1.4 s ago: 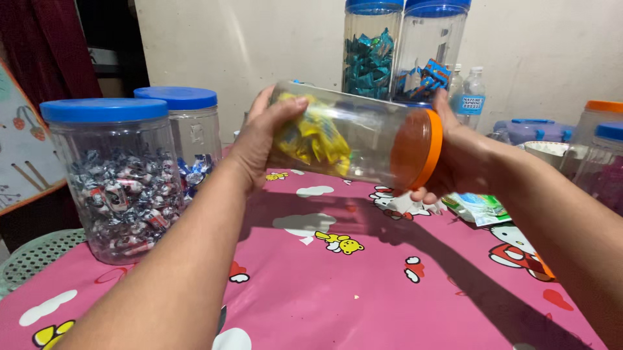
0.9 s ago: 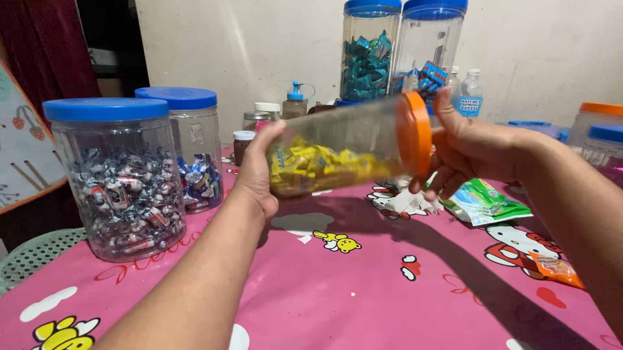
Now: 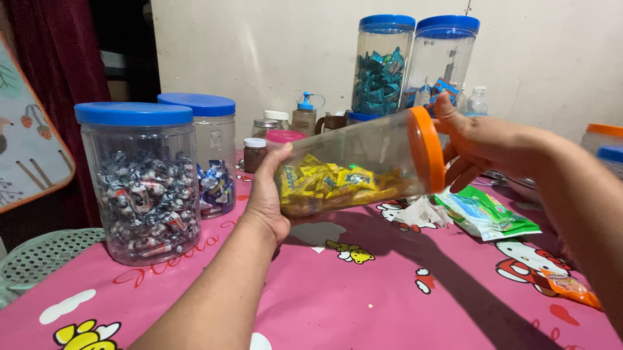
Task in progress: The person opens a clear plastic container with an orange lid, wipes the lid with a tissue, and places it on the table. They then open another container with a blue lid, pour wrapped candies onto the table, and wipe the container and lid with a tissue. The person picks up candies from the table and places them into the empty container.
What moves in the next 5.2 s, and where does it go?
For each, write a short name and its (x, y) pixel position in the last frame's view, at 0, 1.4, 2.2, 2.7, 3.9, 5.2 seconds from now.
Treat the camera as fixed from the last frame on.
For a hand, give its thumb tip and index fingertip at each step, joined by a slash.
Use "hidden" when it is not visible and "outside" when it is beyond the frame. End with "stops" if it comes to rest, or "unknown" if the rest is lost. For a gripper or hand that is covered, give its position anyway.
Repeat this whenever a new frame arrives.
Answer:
orange-lidded jar of yellow candies: (358, 163) (348, 159) (354, 161) (356, 162) (352, 162) (294, 134)
left hand: (285, 145)/(311, 154) (288, 144)/(265, 128) (286, 144)/(295, 136) (287, 143)/(298, 141) (290, 146)/(278, 134) (305, 188)/(274, 168)
right hand: (438, 111)/(416, 129) (429, 111)/(391, 165) (432, 134)/(398, 125) (428, 127)/(391, 139) (420, 119)/(393, 128) (373, 224)/(381, 193)

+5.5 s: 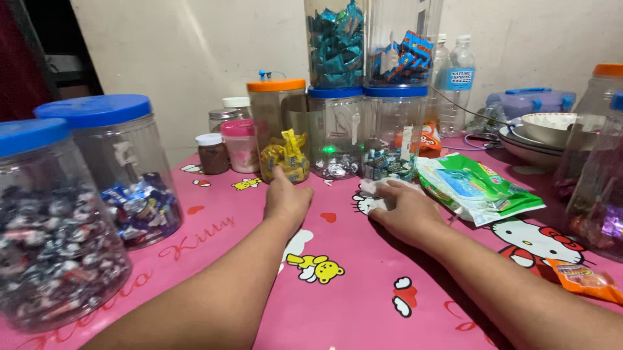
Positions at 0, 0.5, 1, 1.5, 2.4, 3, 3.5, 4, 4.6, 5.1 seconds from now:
clear plastic jar: (51, 233) (51, 233) (233, 167) (316, 186) (330, 180) (393, 164) (370, 173) (359, 186) (351, 190) (352, 190)
blue jar lid: (27, 135) (27, 135) (227, 113) (370, 169) (445, 232) (440, 234) (436, 235) (442, 224) (408, 162) (406, 164)
black-and-white wrapped candies: (54, 253) (54, 253) (243, 192) (326, 193) (325, 194) (404, 186) (367, 195) (348, 209) stops
left hand: (312, 192)/(282, 170) (325, 177)/(304, 140) (266, 160)/(174, 127) (340, 225)/(330, 130) (353, 194)/(324, 116) (412, 144)/(343, 119) (406, 181)/(336, 106) (377, 217)/(367, 123) (375, 220)/(372, 121) (373, 226)/(368, 126)
right hand: (373, 213)/(379, 188) (381, 184)/(382, 169) (362, 153)/(358, 148) (357, 129)/(356, 146) (418, 208)/(427, 165) (465, 166)/(395, 183) (424, 200)/(422, 197) (425, 224)/(425, 189) (419, 184)/(383, 120) (400, 156)/(383, 131)

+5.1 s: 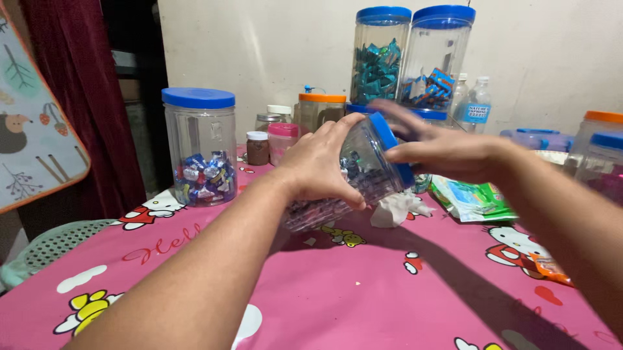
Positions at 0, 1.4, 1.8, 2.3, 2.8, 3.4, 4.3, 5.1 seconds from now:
clear plastic jar: (341, 175) (336, 182) (345, 187) (354, 192) (344, 184) stops
blue jar lid: (393, 149) (395, 160) (410, 172) (420, 187) (401, 160) (405, 168) (405, 172) (400, 168)
black-and-white wrapped candies: (333, 194) (326, 194) (338, 198) (352, 203) (336, 200) (336, 202) (341, 198) (335, 198)
left hand: (360, 210)/(359, 113) (354, 206)/(355, 129) (363, 215)/(361, 135) (366, 224)/(372, 143) (362, 210)/(351, 126) (361, 217)/(357, 134) stops
right hand: (389, 141)/(374, 119) (384, 138)/(374, 133) (400, 131)/(394, 175) (403, 140)/(393, 180) (410, 137)/(394, 173) (416, 121)/(389, 149) (410, 127)/(384, 169) (407, 124)/(379, 164)

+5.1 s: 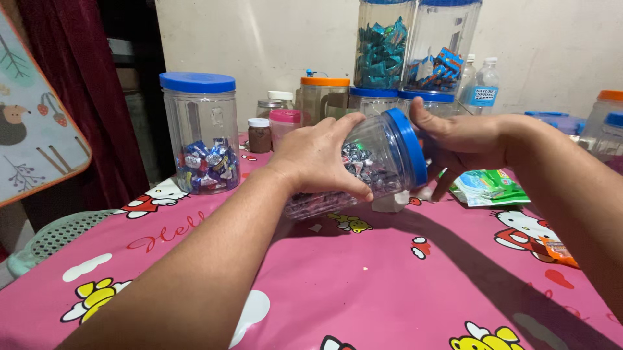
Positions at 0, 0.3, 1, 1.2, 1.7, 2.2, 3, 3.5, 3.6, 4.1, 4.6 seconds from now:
clear plastic jar: (348, 167) (346, 167) (343, 162) (332, 155) (327, 135) (328, 102) (405, 124) (387, 133) (384, 135) (390, 124) (363, 112)
blue jar lid: (408, 148) (407, 147) (451, 214) stops
white tissue: (395, 200) (395, 200) (395, 200) (395, 200) (411, 179) (442, 136) (398, 124) (348, 110) (341, 105) (358, 49) (326, 37)
black-and-white wrapped candies: (341, 181) (341, 180) (338, 175) (345, 161) (379, 179) (387, 214) stops
left hand: (362, 203)/(358, 115) (364, 203)/(358, 113) (357, 194)/(349, 107) (337, 198)/(359, 113) (306, 171)/(370, 124) (311, 137)/(381, 107) (389, 159)/(451, 111) (341, 69)/(340, 94) (343, 75)/(343, 92) (343, 69)/(338, 78) (318, 51)/(314, 76)
right hand: (413, 105)/(384, 149) (424, 127)/(397, 110) (420, 179)/(426, 138) (416, 168)/(415, 148) (400, 194)/(405, 182) (433, 147)/(435, 147) (357, 156)/(339, 127) (332, 150)/(317, 131) (327, 150)/(305, 132) (349, 127)/(329, 107) (354, 86)/(327, 90)

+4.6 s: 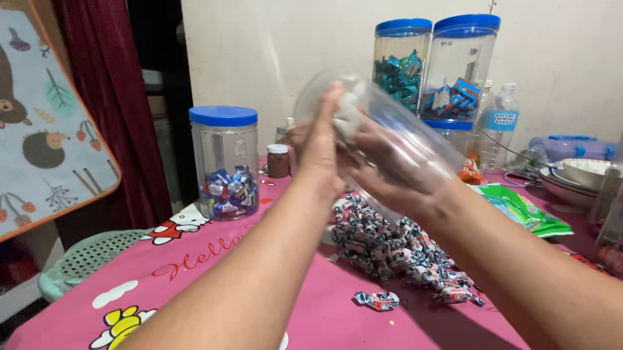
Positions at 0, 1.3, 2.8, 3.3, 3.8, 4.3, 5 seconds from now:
clear plastic jar: (378, 146) (347, 182) (349, 184) (345, 183) (323, 181) (335, 174) (344, 174)
white tissue: (349, 109) (343, 120) (335, 116) (339, 113) (314, 156) (357, 106) (358, 104)
left hand: (334, 91)/(330, 111) (325, 162)/(350, 178) (326, 163)/(356, 183) (313, 163)/(355, 174) (291, 158)/(326, 167) (322, 171)/(328, 167) (347, 187)/(333, 161)
right hand: (369, 124)/(343, 126) (357, 140)/(349, 130) (349, 116)/(344, 119) (355, 119)/(334, 122) (337, 173)/(322, 152) (365, 122)/(345, 125) (367, 92)/(353, 102)

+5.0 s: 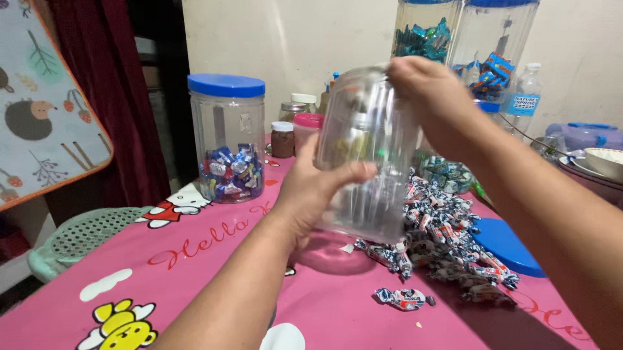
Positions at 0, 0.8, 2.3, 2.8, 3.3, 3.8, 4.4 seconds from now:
clear plastic jar: (365, 156) (364, 156) (304, 149) (326, 147) stops
blue jar lid: (508, 246) (508, 246) (508, 246) (602, 262) outside (437, 154) (445, 163)
white tissue: (382, 72) (401, 104) (497, 199) (538, 239) (556, 179) (429, 158) (436, 151)
left hand: (365, 171)/(346, 141) (303, 124)/(386, 147) (333, 171)/(266, 126) (409, 149)/(388, 103) (460, 143)/(442, 142) (377, 121)/(432, 134) (384, 132)/(441, 142)
right hand: (392, 58)/(372, 71) (416, 88)/(382, 99) (495, 200)/(485, 189) (495, 261)/(508, 212) (491, 207)/(522, 150) (433, 195)/(416, 161) (440, 192)/(426, 159)

